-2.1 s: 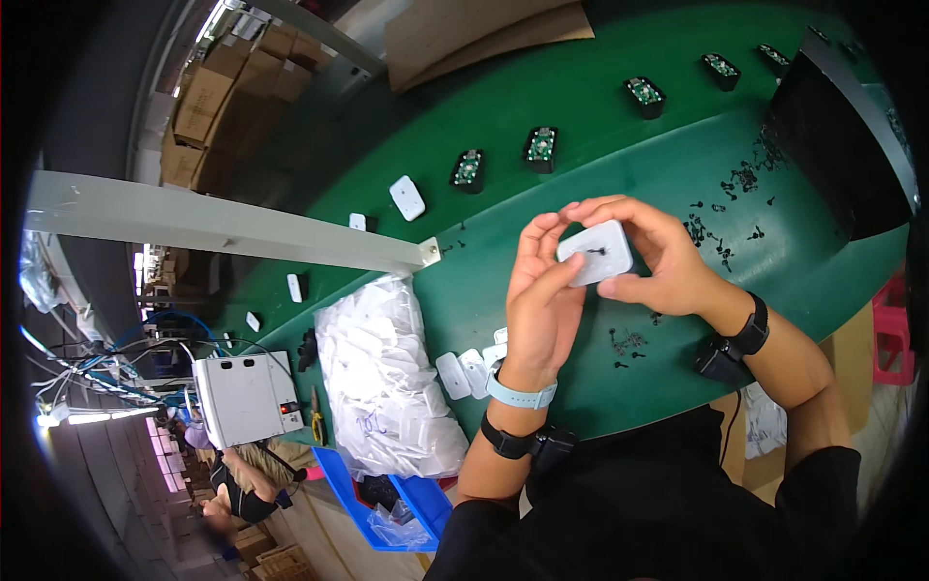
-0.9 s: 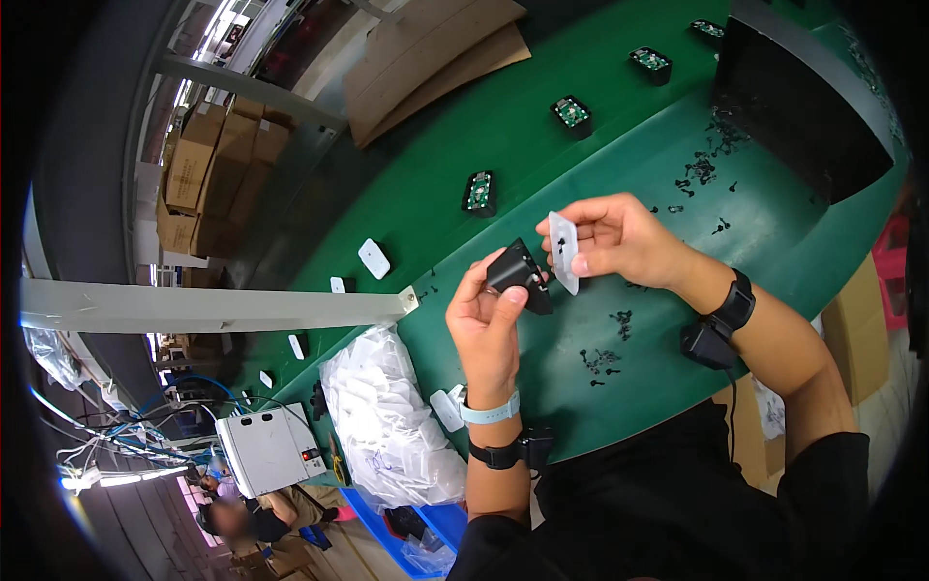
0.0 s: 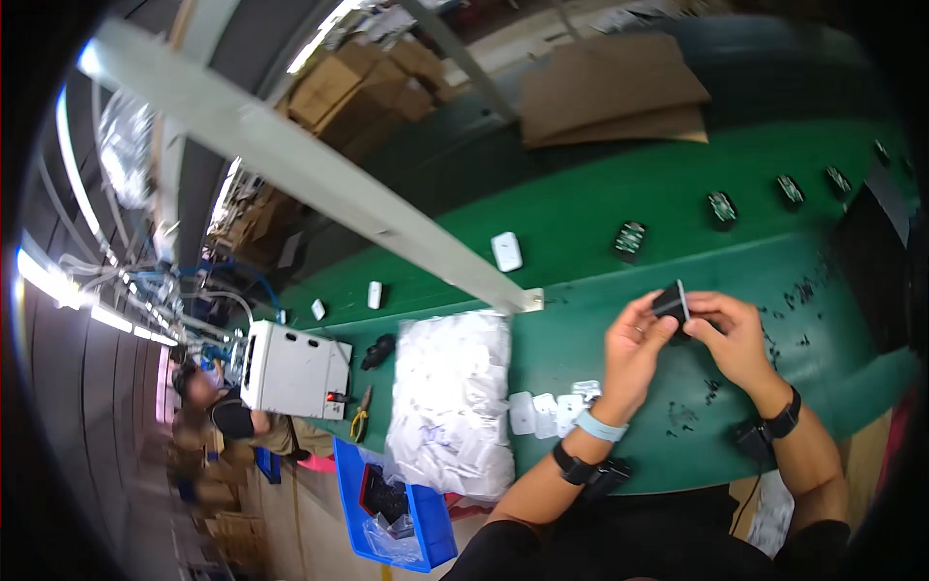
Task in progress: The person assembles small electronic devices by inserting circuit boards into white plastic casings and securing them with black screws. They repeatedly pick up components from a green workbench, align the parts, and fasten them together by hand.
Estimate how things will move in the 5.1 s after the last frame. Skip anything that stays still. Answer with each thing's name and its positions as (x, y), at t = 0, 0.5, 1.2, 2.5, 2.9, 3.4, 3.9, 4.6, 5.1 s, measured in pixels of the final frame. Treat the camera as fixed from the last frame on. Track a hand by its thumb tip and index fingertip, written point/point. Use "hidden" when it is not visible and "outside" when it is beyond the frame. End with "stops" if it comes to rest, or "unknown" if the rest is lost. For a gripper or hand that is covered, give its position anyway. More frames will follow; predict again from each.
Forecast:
white plastic cover: (682, 301) (666, 224) (668, 243) stops
black casing with circuit board: (668, 304) (665, 228) hidden hidden hidden hidden hidden hidden hidden
white plastic cover: (586, 391) (586, 391) (589, 397) (662, 325) (667, 327) (668, 329) (664, 330) (674, 330) (682, 336)
left hand: (668, 320)/(660, 292) (651, 292)/(634, 277) (589, 417)/(571, 397) (646, 316)/(664, 304) (648, 317)/(667, 307) (654, 331)/(662, 308) (660, 342)/(659, 313) (659, 331)/(670, 311) (670, 341)/(666, 315)
right hand: (685, 330)/(684, 308) (683, 244)/(688, 229) (706, 379)/(704, 371) (677, 325)/(683, 320) (679, 328)/(686, 325) (681, 334)/(692, 330) (677, 335)/(687, 327) (671, 361)/(660, 308) (684, 333)/(678, 311)

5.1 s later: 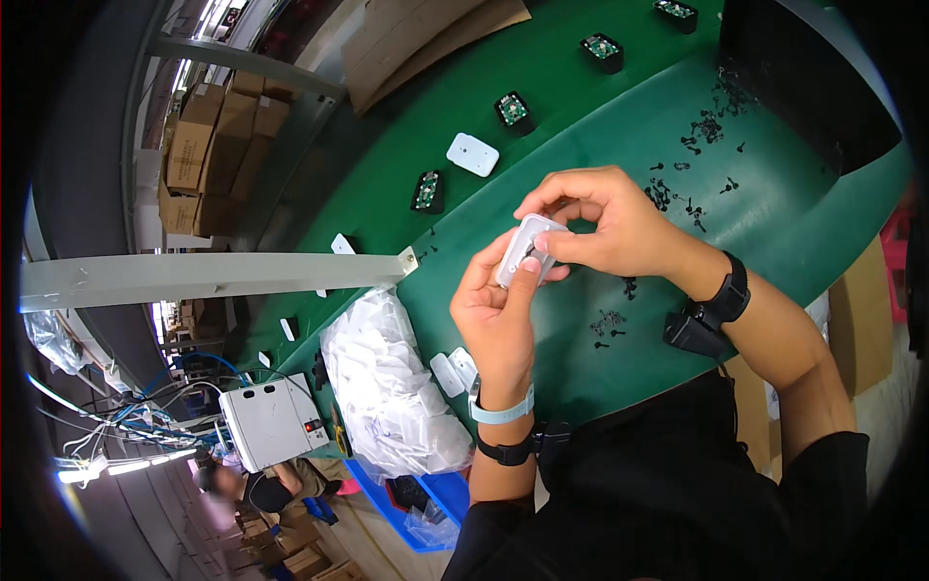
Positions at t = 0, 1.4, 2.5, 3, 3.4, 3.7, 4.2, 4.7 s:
white plastic cover: (530, 250) (549, 194) (492, 206) (520, 116) (482, 138) stops
black casing with circuit board: (428, 192) (505, 243) (497, 214) hidden hidden hidden hidden hidden
white plastic cover: hidden (504, 341) hidden (495, 339) (509, 315) (487, 216) (500, 220) (509, 229)
small black pin: (531, 247) (537, 188) hidden hidden hidden hidden hidden hidden
left hand: (532, 257)/(518, 227) (494, 256)/(470, 212) (518, 229)/(490, 195) (515, 351)/(483, 333) (521, 323)/(500, 311) (509, 222)/(468, 196) (521, 222)/(493, 192) (530, 239)/(502, 204)
right hand: (543, 241)/(524, 219) (549, 195)/(518, 165) (542, 231)/(529, 202) (557, 124)/(556, 97) (630, 281)/(627, 278) (615, 348)/(616, 342) (567, 288)/(566, 283) (557, 219)/(545, 204)

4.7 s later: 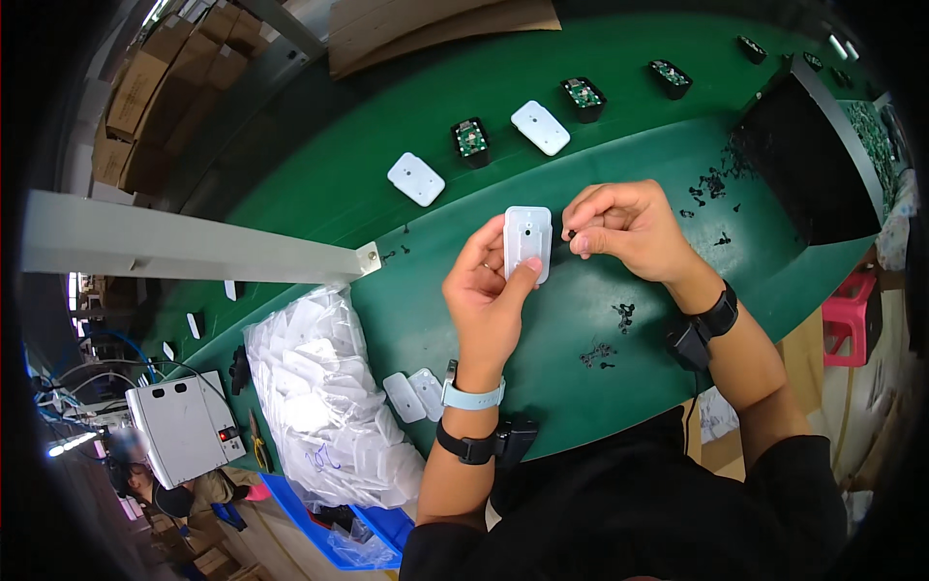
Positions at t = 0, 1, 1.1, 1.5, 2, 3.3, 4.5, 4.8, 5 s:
white plastic cover: (527, 244) (547, 246) (549, 246) (546, 248) (553, 248) (617, 176) (573, 203) (566, 209) (566, 206)
black casing with circuit board: (470, 141) (470, 141) (470, 141) (470, 141) (470, 141) (429, 153) (518, 215) (515, 221) (507, 214)
small black pin: (570, 235) (547, 238) (549, 239) (548, 242) (548, 248) (584, 166) hidden hidden hidden
left hand: (537, 258)/(509, 213) (556, 267)/(533, 220) (556, 266)/(536, 219) (550, 262)/(537, 224) (533, 252)/(535, 234) (441, 166)/(428, 139) (543, 243)/(511, 196) (539, 247)/(508, 202) (531, 238)/(500, 194)
right hand: (576, 242)/(567, 224) (562, 243)/(571, 232) (563, 244)/(572, 233) (562, 242)/(571, 227) (562, 278)/(541, 219) (603, 171)/(568, 145) (565, 243)/(545, 190) (557, 250)/(546, 208) (552, 254)/(557, 215)

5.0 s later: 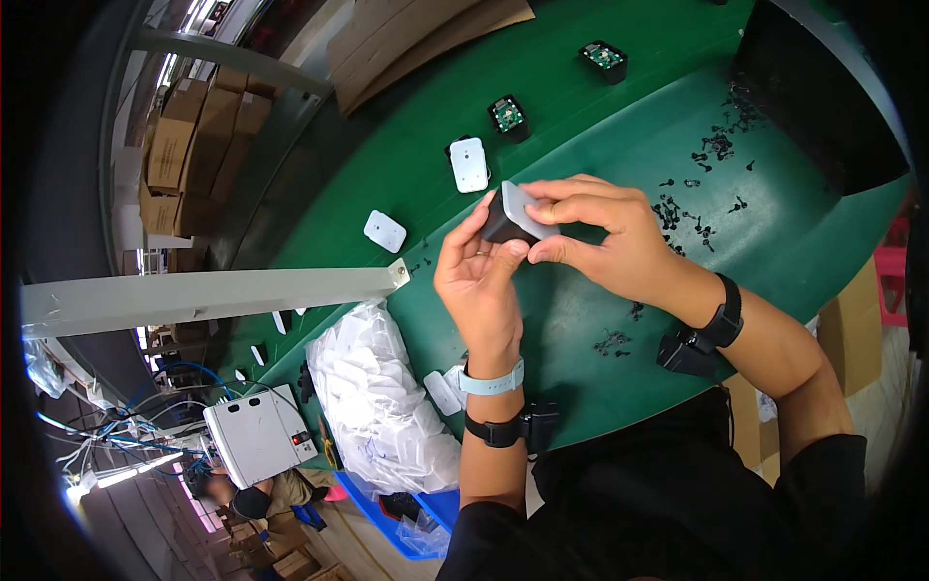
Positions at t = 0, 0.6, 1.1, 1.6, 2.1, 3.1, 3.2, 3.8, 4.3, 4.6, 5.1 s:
white plastic cover: (469, 164) (469, 164) (469, 164) (469, 164) (463, 172) (447, 160) (447, 160) (442, 190) (427, 218) (449, 169) (422, 161)
black casing with circuit board: hidden hidden hidden hidden hidden (451, 160) (450, 161) (425, 170) (414, 196) (435, 144) (415, 148)
white plastic cover: (528, 211) (520, 240) (520, 261) (543, 151) (495, 113) (407, 137) stops
black casing with circuit board: (502, 219) (516, 224) (528, 228) hidden hidden hidden hidden hidden hidden hidden hidden
left hand: (520, 241)/(485, 205) (514, 237)/(499, 200) (523, 246)/(513, 220) (505, 201)/(463, 189) (481, 183)/(448, 189) (463, 181)/(438, 179) (461, 180)/(438, 179) (448, 207)/(422, 189) (430, 222)/(406, 200) (453, 187)/(441, 170) (435, 173)/(420, 161)
right hand: (542, 254)/(537, 216) (546, 233)/(539, 184) (551, 252)/(529, 215) (562, 145)/(563, 108) (515, 111)/(505, 86) (452, 158)/(437, 139) (453, 156)/(438, 139) (442, 200)/(421, 178) (430, 218)/(402, 198) (451, 175)/(436, 142) (437, 155)/(422, 126)

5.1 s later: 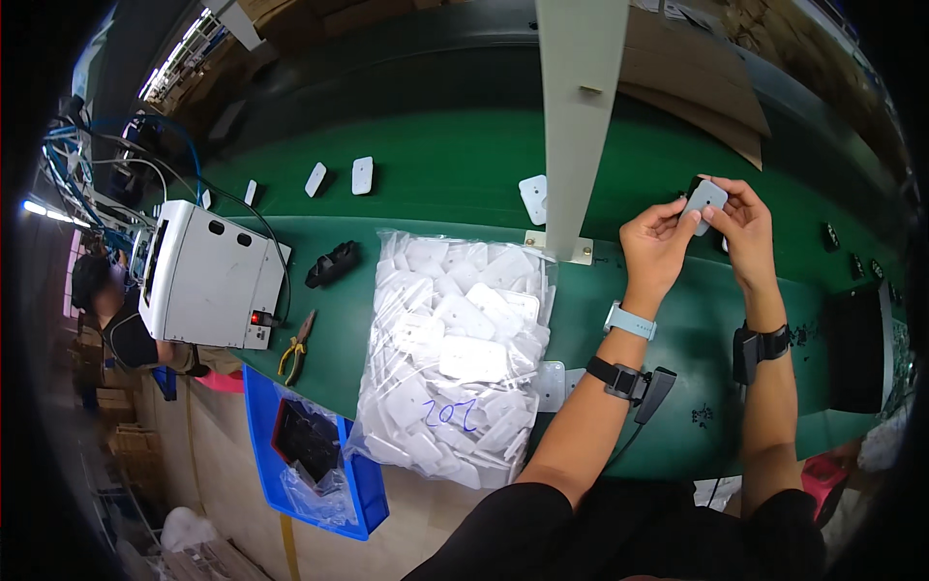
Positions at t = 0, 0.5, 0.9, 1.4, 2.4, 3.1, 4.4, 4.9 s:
white plastic cover: (705, 205) (642, 181) (635, 178) (665, 192) stops
white plastic cover: hidden hidden hidden hidden (597, 377) (658, 361) (739, 332) (744, 339)
left hand: (696, 216)/(685, 196) (636, 201)/(635, 194) (648, 202)/(648, 198) (684, 205)/(683, 200) (592, 388)/(589, 373) (662, 371)/(657, 345) (742, 343)/(742, 318) (740, 342)/(743, 324)
right hand: (709, 209)/(712, 182) (646, 185)/(642, 164) (656, 178)/(656, 168) (753, 321)/(752, 317) (697, 412)/(699, 410) (743, 357)/(740, 357) (746, 335)/(755, 333) (751, 341)/(757, 322)

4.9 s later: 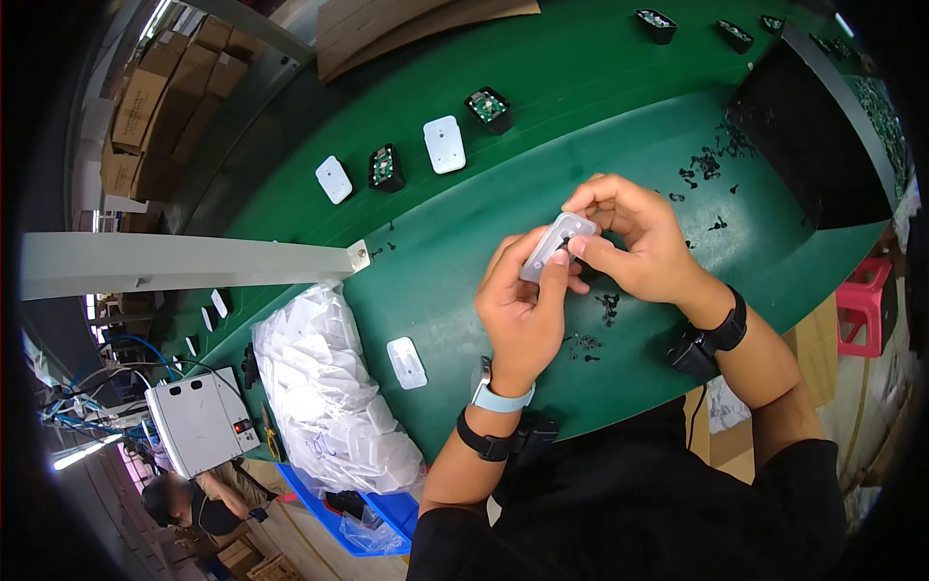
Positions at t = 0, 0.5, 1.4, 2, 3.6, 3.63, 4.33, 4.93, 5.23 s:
white plastic cover: (557, 247) (556, 248) (613, 163) (573, 215) (541, 211) (535, 211) (522, 92) (517, 99) (517, 99)
black casing with circuit board: (385, 167) (385, 167) (374, 168) (513, 237) (507, 213) (502, 214) hidden hidden hidden
white plastic cover: (406, 363) (406, 363) (406, 363) (406, 363) (406, 363) (406, 363) (406, 363) (404, 348) (421, 349)
small black pin: (563, 243) (551, 243) (594, 155) (556, 209) hidden hidden hidden hidden hidden
left hand: (561, 250)/(557, 222) (540, 245)/(556, 220) (386, 188)/(357, 172) (488, 243)/(475, 204) (514, 230)/(495, 196) (514, 228)/(496, 194) (504, 205)/(492, 201) (431, 353)/(405, 349) (430, 354)/(408, 343)
right hand: (575, 241)/(569, 212) (575, 277)/(543, 206) (625, 159)/(578, 134) (571, 228)/(544, 184) (552, 255)/(561, 220) (551, 251)/(560, 217) (566, 96)/(572, 80) (582, 336)/(582, 330) (573, 334)/(572, 331)

